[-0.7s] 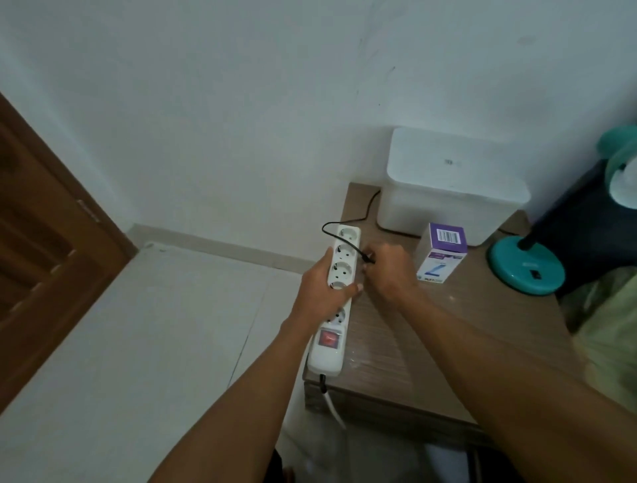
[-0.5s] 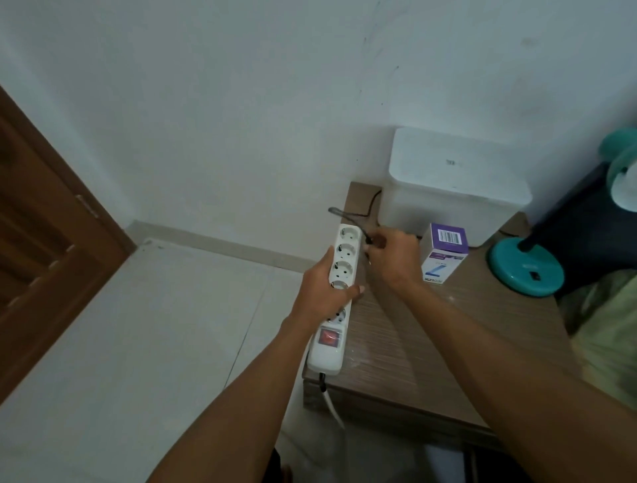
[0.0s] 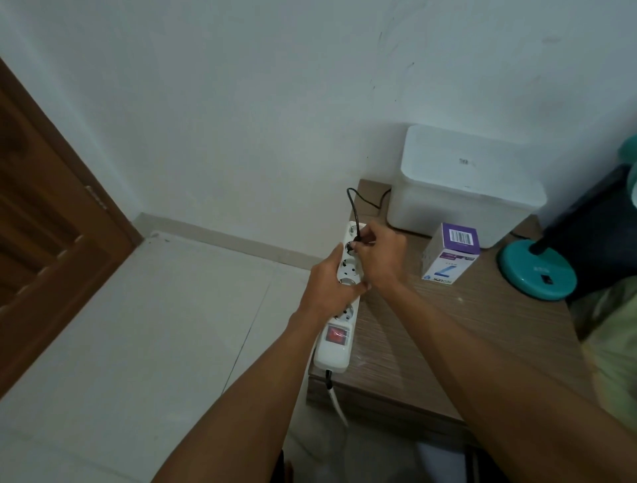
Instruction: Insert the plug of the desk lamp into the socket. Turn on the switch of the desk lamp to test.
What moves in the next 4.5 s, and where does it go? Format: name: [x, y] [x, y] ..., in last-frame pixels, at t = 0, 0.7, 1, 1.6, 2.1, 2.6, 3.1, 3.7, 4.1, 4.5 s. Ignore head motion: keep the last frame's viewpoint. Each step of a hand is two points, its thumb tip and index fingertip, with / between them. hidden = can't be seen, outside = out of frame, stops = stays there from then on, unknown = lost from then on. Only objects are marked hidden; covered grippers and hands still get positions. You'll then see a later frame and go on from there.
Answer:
left hand: [371, 283]/[356, 249] [372, 281]/[357, 249] [372, 282]/[357, 250] [371, 282]/[356, 250] [370, 282]/[355, 249] [370, 282]/[355, 251] [409, 312]/[406, 268] [550, 305]/[540, 266] [532, 294]/[523, 268] [530, 295]/[520, 270]
right hand: [355, 245]/[356, 239] [356, 244]/[356, 240] [356, 243]/[356, 240] [356, 243]/[357, 241] [357, 246]/[360, 245] [353, 249]/[355, 248] [444, 326]/[445, 307] [557, 304]/[576, 281] [535, 302]/[553, 279] [533, 303]/[550, 280]

